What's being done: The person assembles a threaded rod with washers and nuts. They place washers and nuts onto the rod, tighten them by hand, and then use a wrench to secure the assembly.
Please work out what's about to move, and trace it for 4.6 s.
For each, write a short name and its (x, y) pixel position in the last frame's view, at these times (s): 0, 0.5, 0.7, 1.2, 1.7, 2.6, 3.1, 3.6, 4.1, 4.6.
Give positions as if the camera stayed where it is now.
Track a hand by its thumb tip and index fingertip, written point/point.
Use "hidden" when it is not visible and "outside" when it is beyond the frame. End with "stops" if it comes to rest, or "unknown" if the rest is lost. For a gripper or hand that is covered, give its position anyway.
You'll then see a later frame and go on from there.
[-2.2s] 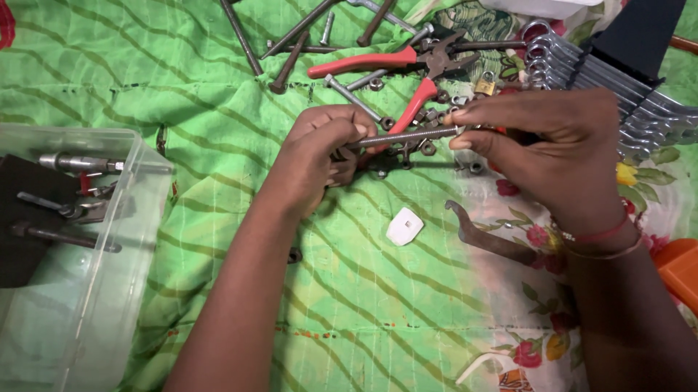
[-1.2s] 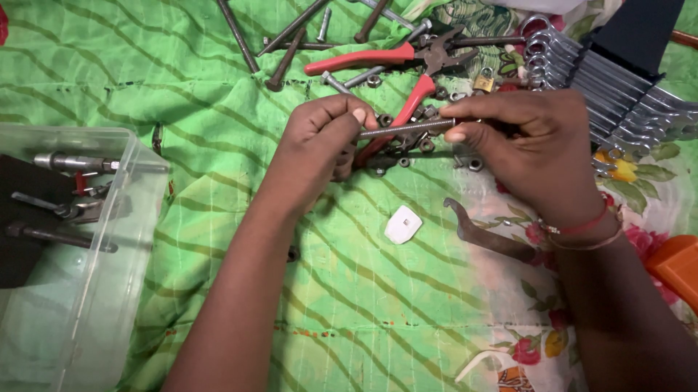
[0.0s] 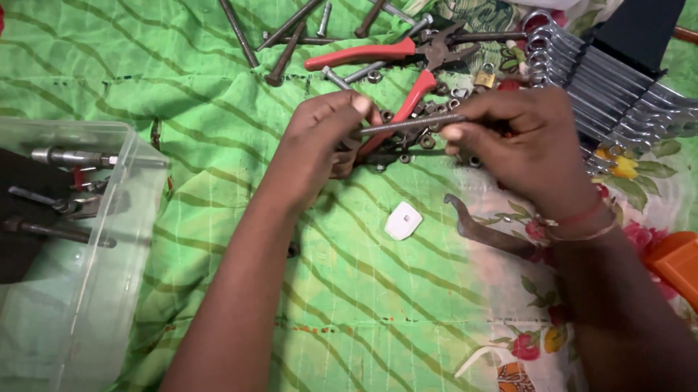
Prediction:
long threaded rod with washers: (397, 126) (394, 117) (396, 122) (404, 126) (400, 125) (403, 130) (349, 66) (346, 59) (361, 77) (396, 111)
small silver washer: hidden (454, 103) (457, 109) (457, 112) (453, 113) hidden hidden (494, 154) (426, 231) (426, 231)
left hand: (364, 102)/(376, 126) (327, 69)/(352, 135) (342, 84)/(353, 137) (369, 120)/(350, 158) (366, 115)/(351, 155) (370, 119)/(351, 154) (319, 82)/(317, 118) (314, 80)/(314, 119) (332, 83)/(325, 124) (368, 102)/(351, 142)
right hand: (443, 127)/(442, 128) (457, 118)/(448, 115) (467, 107)/(461, 107) (463, 108)/(455, 108) (461, 116)/(455, 99) (450, 105)/(446, 113) (499, 76)/(492, 96) (521, 98)/(488, 155) (516, 89)/(504, 85) (478, 94)/(480, 79)

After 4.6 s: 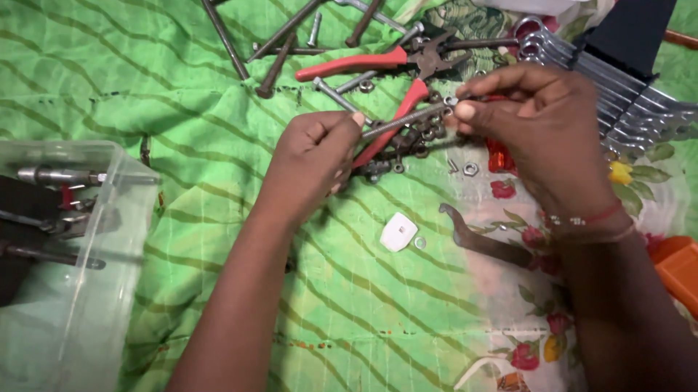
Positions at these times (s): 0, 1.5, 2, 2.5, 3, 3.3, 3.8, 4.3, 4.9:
long threaded rod with washers: (390, 125) (393, 149) (391, 150) (392, 140) (390, 145) (391, 140) stops
steel hex nut: (455, 102) (446, 142) (441, 142) (447, 131) (444, 137) (447, 130) stops
left hand: (362, 116)/(345, 156) (363, 131)/(346, 153) (360, 131)/(351, 153) (357, 121)/(346, 149) (358, 123)/(357, 151) (357, 121)/(348, 149) (355, 119)/(350, 148) stops
right hand: (472, 106)/(474, 92) (452, 155)/(451, 138) (446, 142)/(436, 133) (444, 136)/(440, 120) (442, 131)/(454, 161) (443, 139)/(435, 122) (437, 142)/(432, 130) (436, 140)/(434, 145) (437, 140)/(433, 122)

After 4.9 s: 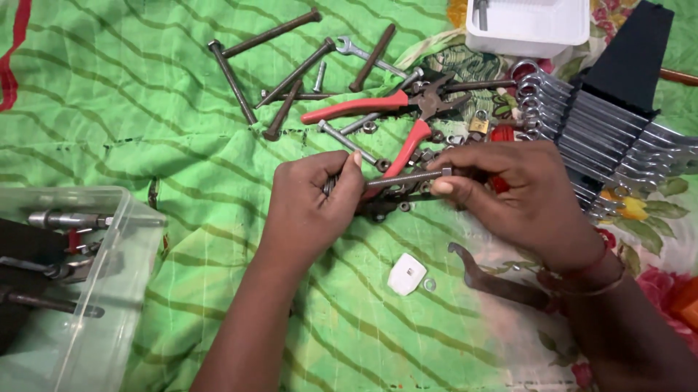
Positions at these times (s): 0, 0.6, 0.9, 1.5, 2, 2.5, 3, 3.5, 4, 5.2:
steel hex nut: (446, 172) (439, 173) (442, 173) (448, 174) (439, 174) (440, 173) (435, 186) (442, 187) (441, 189) (427, 189)
left hand: (357, 159)/(352, 187) (357, 159)/(357, 185) (357, 159)/(353, 187) (351, 163)/(344, 193) (354, 162)/(342, 190) (352, 160)/(343, 192) (360, 167)/(341, 195) (361, 162)/(344, 194) (366, 166)/(357, 187) (358, 164)/(354, 182)
right hand: (439, 184)/(434, 166) (433, 170)/(453, 197) (443, 160)/(453, 209) (467, 182)/(464, 151) (420, 233)/(442, 206) (445, 205)/(458, 166) (414, 228)/(433, 185) (472, 198)/(465, 158) (425, 220)/(432, 177) (454, 192)/(452, 153)

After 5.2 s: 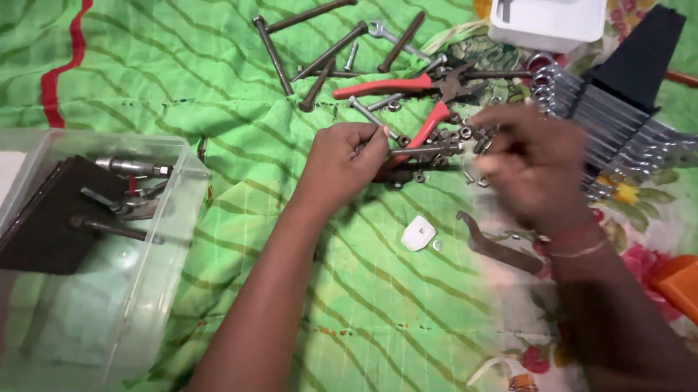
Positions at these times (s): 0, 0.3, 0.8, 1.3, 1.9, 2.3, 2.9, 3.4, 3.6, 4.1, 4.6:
steel hex nut: (448, 149) (446, 153) (448, 144) (447, 155) (447, 161) (437, 160) (434, 162) (433, 158) (430, 161) stops
right hand: (473, 149)/(472, 120) (447, 153)/(454, 144) (442, 157)/(456, 134) (444, 164)/(456, 161) (441, 179)/(460, 166) (434, 175)/(463, 172) (432, 176)/(462, 171) (440, 166)/(452, 150) (450, 141)/(467, 156) (433, 178)/(449, 158) (444, 143)/(450, 148)

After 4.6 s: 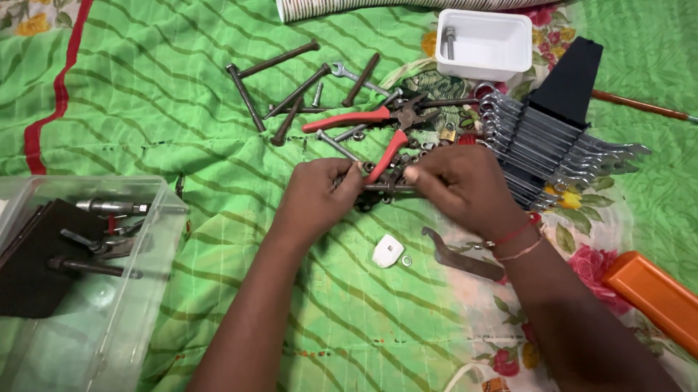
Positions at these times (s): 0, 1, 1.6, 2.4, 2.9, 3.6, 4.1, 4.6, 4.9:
chrome combination wrench: hidden hidden hidden (526, 165) (563, 122) (531, 167) (513, 173) (509, 172) (508, 176)
right hand: (403, 171)/(410, 176) (391, 196)/(412, 192) (391, 183)/(414, 190) (484, 154)/(489, 143) (595, 114)/(610, 86) (539, 175)/(546, 164) (534, 174)/(526, 169) (528, 170)/(531, 164) (529, 166)/(533, 166)

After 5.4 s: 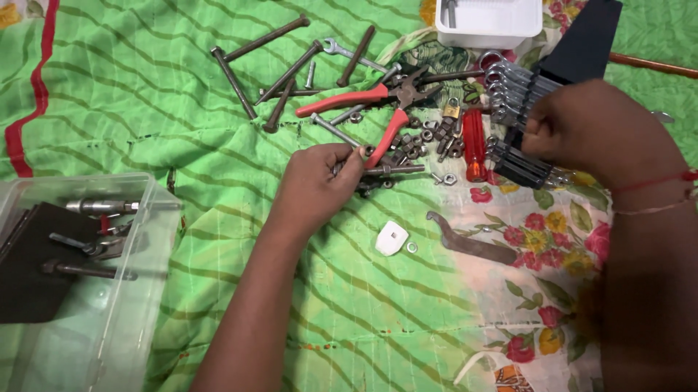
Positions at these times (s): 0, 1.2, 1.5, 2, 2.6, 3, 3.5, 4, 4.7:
right hand: (533, 140)/(544, 133) (536, 149)/(546, 138) (533, 153)/(540, 140) (535, 147)/(532, 139) (537, 148)/(535, 136) (534, 150)/(536, 139) (532, 158)/(541, 140) (543, 151)/(536, 145) (443, 157)/(454, 113)

